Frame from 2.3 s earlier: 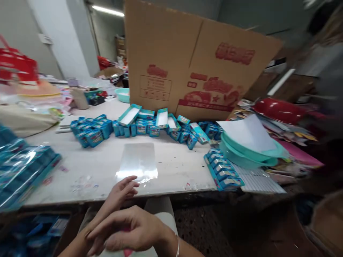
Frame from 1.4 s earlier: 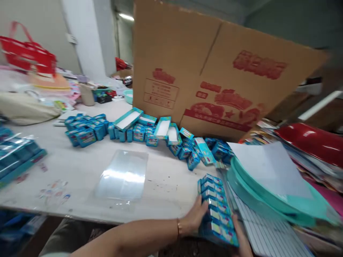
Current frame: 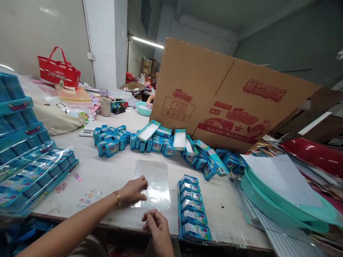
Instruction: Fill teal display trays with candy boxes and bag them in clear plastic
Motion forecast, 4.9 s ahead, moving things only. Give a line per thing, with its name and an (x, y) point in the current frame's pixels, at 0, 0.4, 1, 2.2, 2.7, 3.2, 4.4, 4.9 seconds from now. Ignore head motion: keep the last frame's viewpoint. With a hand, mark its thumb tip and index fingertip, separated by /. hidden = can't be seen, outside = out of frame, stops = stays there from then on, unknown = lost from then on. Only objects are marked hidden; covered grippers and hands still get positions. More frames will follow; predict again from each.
teal display tray filled with candy boxes: (192, 210) (192, 210) (192, 210) (192, 210) (192, 210) (192, 210) (192, 210) (193, 192)
clear plastic bag: (152, 184) (152, 184) (160, 192) outside outside outside outside (210, 199)
left hand: (147, 195)/(146, 189) (148, 177)/(144, 184) (137, 186)/(134, 167) unknown
right hand: (148, 212)/(144, 218) (159, 205)/(157, 200) (185, 210)/(180, 211) outside unknown

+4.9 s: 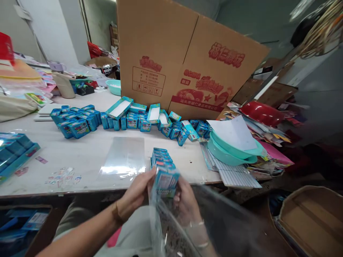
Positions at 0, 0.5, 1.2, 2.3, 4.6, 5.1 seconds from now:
teal display tray filled with candy boxes: (161, 152) (162, 143) (162, 143) (166, 161) outside outside
clear plastic bag: (172, 154) (177, 112) (166, 125) (168, 164) outside outside

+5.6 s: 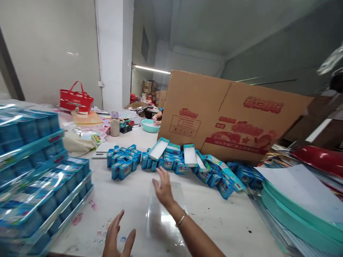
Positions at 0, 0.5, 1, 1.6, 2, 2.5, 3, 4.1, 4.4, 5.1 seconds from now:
empty teal display tray: (159, 148) (164, 148) (241, 201) (246, 170) (251, 174) (246, 178) (244, 220) stops
empty teal display tray: (201, 161) (203, 159) (266, 206) (250, 171) (245, 174) stops
empty teal display tray: (190, 155) (190, 155) (190, 155) (190, 155) (190, 155) (190, 155) (218, 157) (223, 181) stops
bunch of blue candy boxes: hidden hidden hidden hidden hidden hidden hidden (232, 186) (259, 230) (257, 242)
bunch of blue candy boxes: hidden hidden hidden hidden hidden (229, 185) (229, 185) (241, 206) (279, 246) (244, 230)
left hand: (137, 219)/(130, 204) (166, 159)/(166, 157) (247, 228)/(254, 220) (267, 187)/(266, 187) (244, 189)/(245, 176) (199, 170)/(198, 160) (223, 169)/(226, 170) (226, 196)/(231, 179) (239, 238)/(260, 226) (241, 241)/(240, 209)
right hand: (155, 180)/(156, 170) (204, 172)/(201, 170) (279, 234)/(275, 228) (249, 193)/(246, 187) (244, 190)/(240, 185) (220, 159)/(220, 156) (246, 180)/(244, 176) (237, 209)/(244, 202) (269, 246)/(281, 245) outside/(279, 255)

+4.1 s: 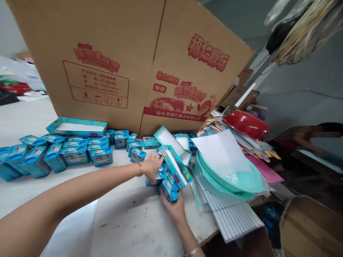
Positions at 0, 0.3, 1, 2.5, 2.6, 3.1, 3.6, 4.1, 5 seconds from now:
bunch of blue candy boxes: (157, 175) (164, 244) outside hidden hidden hidden hidden hidden outside
bunch of blue candy boxes: (169, 188) (193, 223) (166, 219) stops
bunch of blue candy boxes: (101, 154) (101, 154) (101, 154) (103, 158) (104, 158) (103, 158) (104, 158) (103, 159) (50, 256)
bunch of blue candy boxes: (137, 153) (137, 153) (137, 153) (134, 154) (134, 155) (134, 155) (133, 154) (134, 154) (105, 196)
left hand: (153, 185)/(164, 160) (145, 255)/(177, 219) outside/(153, 214) (101, 163)/(114, 145) (101, 163)/(113, 145) stops
right hand: (164, 195)/(173, 182) (183, 232)/(195, 220) outside/(188, 245) (130, 158)/(124, 137) (129, 159)/(124, 138) (126, 156)/(118, 137) (123, 150)/(125, 138) (123, 147)/(133, 140) (96, 204)/(111, 193)

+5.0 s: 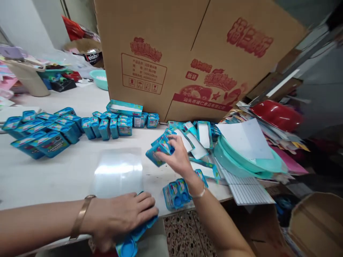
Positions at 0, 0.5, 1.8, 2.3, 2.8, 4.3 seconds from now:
bunch of blue candy boxes: (135, 177) (125, 223) (135, 204) stops
bunch of blue candy boxes: (161, 149) (159, 191) (164, 193) stops
bunch of blue candy boxes: (109, 128) (109, 128) (109, 128) (102, 127) (102, 131) (26, 232)
bunch of blue candy boxes: (125, 126) (125, 126) (125, 126) (125, 127) (125, 130) (87, 209)
right hand: (158, 152)/(164, 148) (150, 202)/(155, 190) (162, 198)/(157, 200) (122, 136)/(119, 117) (122, 137)/(118, 118) (49, 223)/(96, 183)

